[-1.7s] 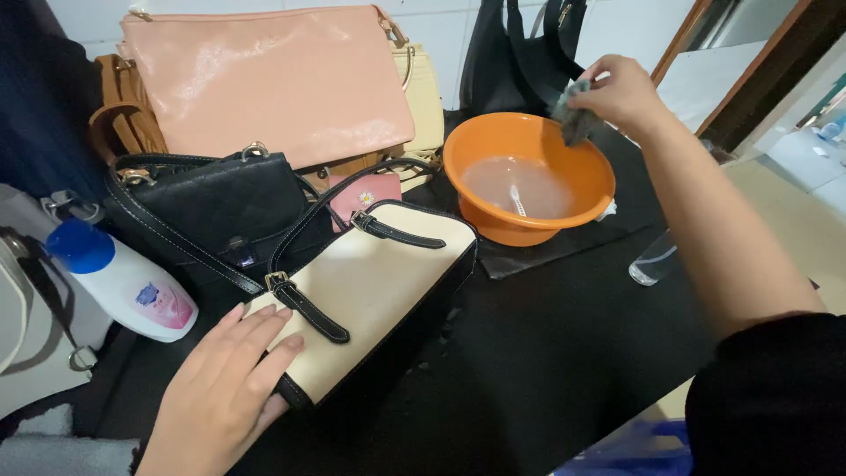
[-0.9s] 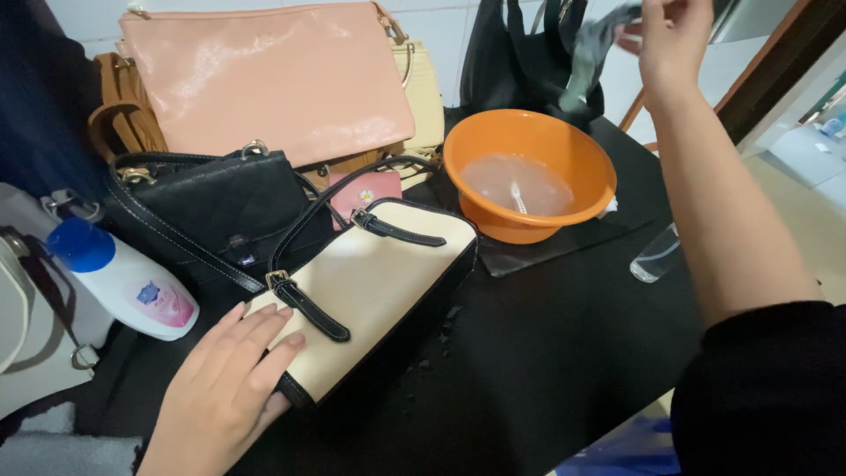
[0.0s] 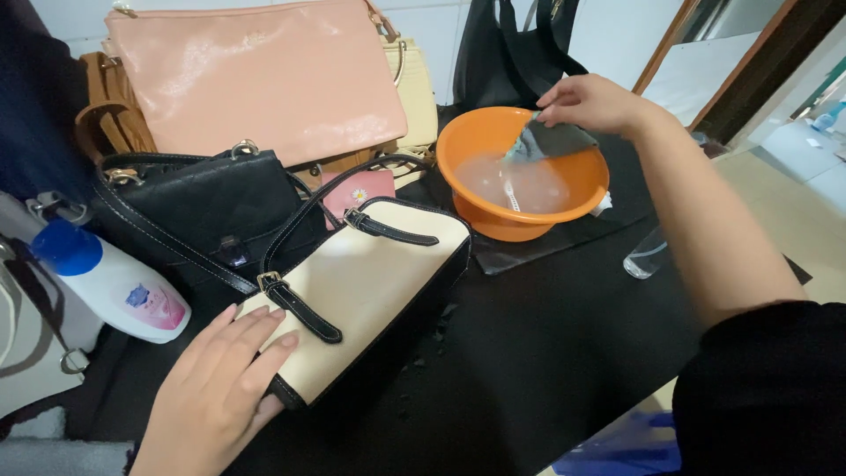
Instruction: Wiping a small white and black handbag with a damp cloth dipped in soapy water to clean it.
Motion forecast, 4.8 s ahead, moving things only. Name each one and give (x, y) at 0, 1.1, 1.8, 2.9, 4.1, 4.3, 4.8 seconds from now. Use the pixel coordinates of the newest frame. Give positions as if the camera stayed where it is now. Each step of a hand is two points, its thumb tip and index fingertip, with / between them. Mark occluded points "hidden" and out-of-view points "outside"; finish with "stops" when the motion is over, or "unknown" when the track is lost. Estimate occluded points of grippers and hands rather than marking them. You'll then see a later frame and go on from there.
cream and black handbag: (357, 301) (357, 301) (357, 301) (357, 301) (360, 299) (349, 299) (313, 263)
crumpled white wipe: (603, 204) hidden hidden hidden hidden hidden (377, 105)
left hand: (280, 393)/(293, 340) (284, 397)/(293, 343) (277, 404)/(295, 344) (277, 398)/(297, 342) (296, 401)/(289, 335) (296, 402)/(267, 349) (277, 391)/(180, 292)
right hand: (544, 114)/(538, 109) (618, 151)/(621, 139) (537, 182)/(540, 183) (531, 91)/(537, 100) outside/(548, 38) (491, 132)/(512, 150) (410, 116)/(376, 109)

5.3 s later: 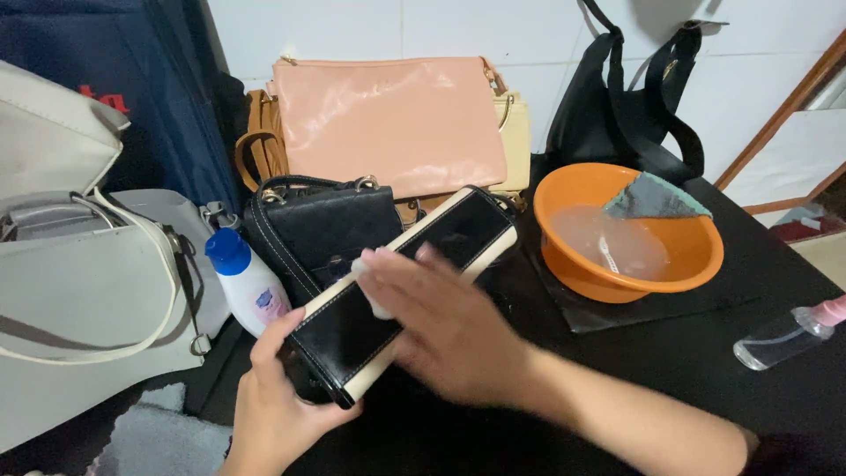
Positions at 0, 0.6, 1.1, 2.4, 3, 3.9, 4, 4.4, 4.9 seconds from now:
cream and black handbag: (399, 294) (393, 289) (400, 290) (404, 275) (408, 274) (391, 291) (392, 291) (410, 275) (409, 274)
crumpled white wipe: (374, 282) (352, 292) (334, 312) (284, 332) (284, 335) (431, 193) (464, 177) (307, 322) (316, 312)
right hand: (389, 347)/(363, 277) (410, 312)/(366, 285) (369, 395)/(343, 301) outside/(280, 355) outside/(287, 355) (436, 245)/(417, 198) (464, 208)/(448, 176) (362, 427)/(312, 340) (340, 464)/(313, 333)

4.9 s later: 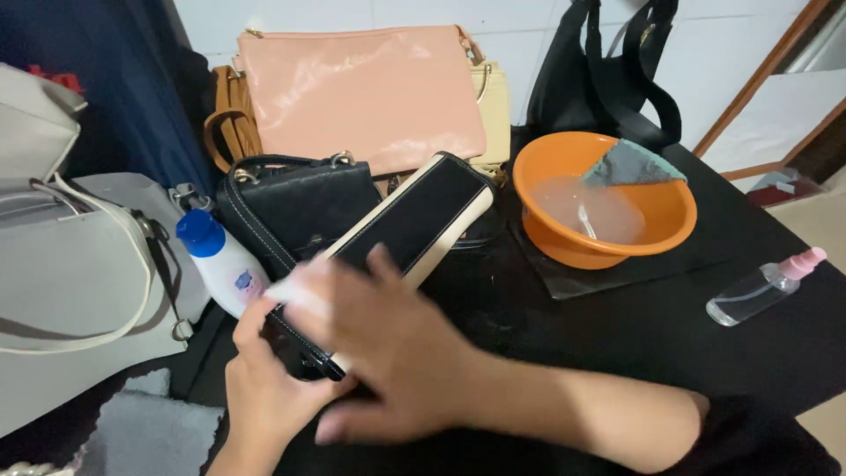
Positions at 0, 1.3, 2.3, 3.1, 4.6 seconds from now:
cream and black handbag: (390, 251) (372, 264) (392, 252) (416, 237) (406, 244)
crumpled white wipe: (293, 291) (388, 188) (358, 225) (397, 242) (397, 254)
left hand: (351, 380)/(268, 303) (356, 354)/(275, 293) (365, 375)/(336, 274) (429, 297)/(385, 209) (397, 282)/(395, 237)
right hand: (324, 434)/(292, 312) (397, 241)/(377, 195) (371, 283)/(342, 231) (398, 256)/(397, 169) (432, 245)/(396, 231)

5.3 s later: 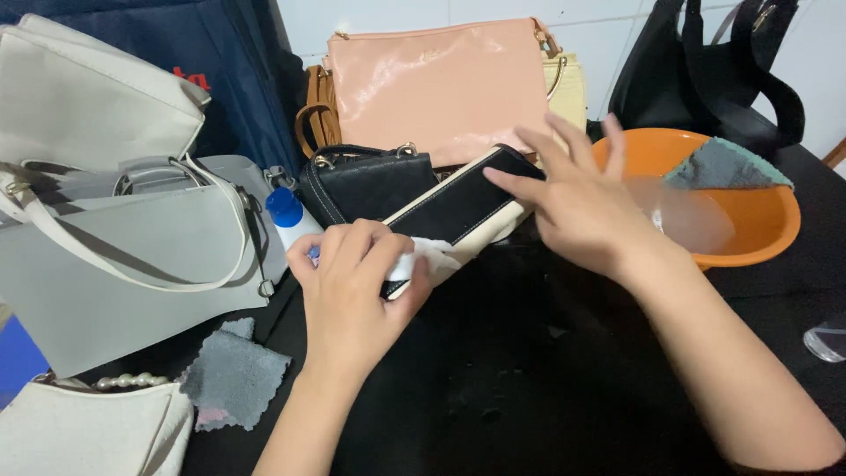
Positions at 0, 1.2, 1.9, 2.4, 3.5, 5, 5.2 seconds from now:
cream and black handbag: (449, 222) (444, 223) (433, 238) (450, 240) (417, 247) (425, 234) (429, 237)
crumpled white wipe: (418, 255) (416, 253) (540, 190) (439, 229) (451, 204) (535, 139) (528, 149)
left hand: (419, 257)/(407, 263) (408, 253)/(402, 256) (527, 180)/(531, 186) (423, 234)/(430, 241) (429, 197)/(435, 189) (489, 232)/(462, 198) (484, 226)/(437, 211)
right hand: (548, 206)/(488, 177) (566, 205)/(492, 176) (539, 232)/(535, 119) (526, 227)/(528, 121) (505, 212)/(475, 144) (537, 144)/(539, 143) (524, 155)/(536, 159)

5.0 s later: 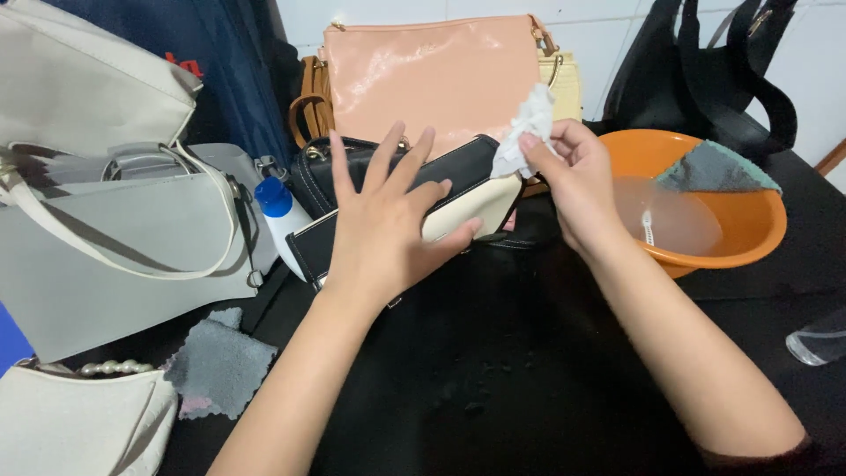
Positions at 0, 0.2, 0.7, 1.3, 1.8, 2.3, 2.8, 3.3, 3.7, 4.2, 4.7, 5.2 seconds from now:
cream and black handbag: (410, 225) (413, 228) (405, 238) (417, 228) (399, 243) (398, 247) (429, 288) (432, 293) (438, 298) (426, 262) (440, 250) (436, 255)
crumpled white wipe: (524, 134) (516, 143) (500, 158) (321, 284) (426, 189) (488, 169) (374, 294) (494, 231) (496, 229) (478, 221) (400, 209) (406, 234)
left hand: (474, 224)/(448, 190) (469, 219)/(422, 202) (375, 284)/(333, 256) (363, 315)/(313, 248) (377, 326)/(306, 247) (378, 328)/(308, 243) (361, 395)/(366, 294) (391, 389)/(327, 253) (351, 284)/(335, 286) (346, 226)/(354, 204) (351, 233)/(362, 216) (349, 235)/(360, 216)
right hand: (525, 138)/(528, 138) (512, 149)/(524, 154) (507, 167)/(496, 147) (344, 302)/(328, 276) (431, 211)/(445, 210) (492, 183)/(496, 177) (420, 297)/(391, 284) (500, 234)/(495, 230) (499, 231)/(493, 221) (486, 224)/(482, 200) (398, 227)/(400, 228) (423, 226)/(421, 242)

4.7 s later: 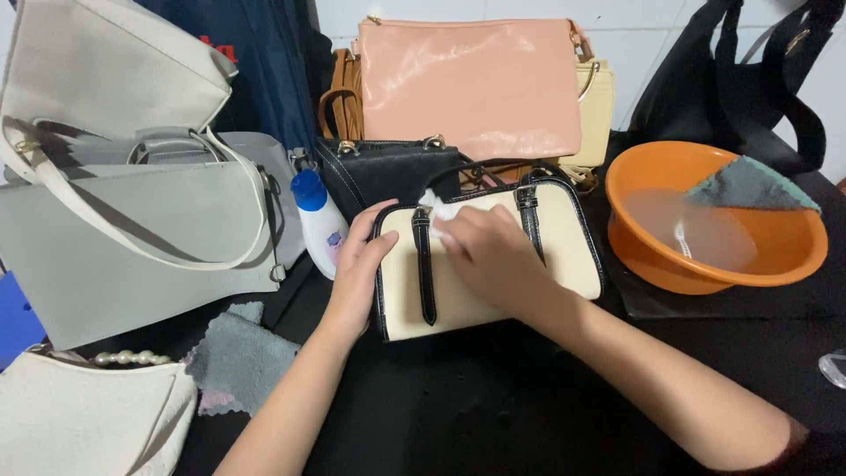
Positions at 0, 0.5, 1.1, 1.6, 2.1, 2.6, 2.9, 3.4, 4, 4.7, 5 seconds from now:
crumpled white wipe: (442, 213) (452, 240) (441, 270) (454, 207) (482, 242) (453, 273) (471, 232) (448, 270) (443, 265) (451, 298) (472, 198)
right hand: (440, 231)/(439, 232) (472, 232)/(466, 248) (456, 290)/(435, 295) (475, 225)/(452, 198) (523, 244)/(503, 270) (474, 296)/(448, 305) (482, 243)/(462, 214) (467, 293)/(449, 288) (467, 282)/(468, 274) (481, 295)/(467, 289) (487, 219)/(479, 197)

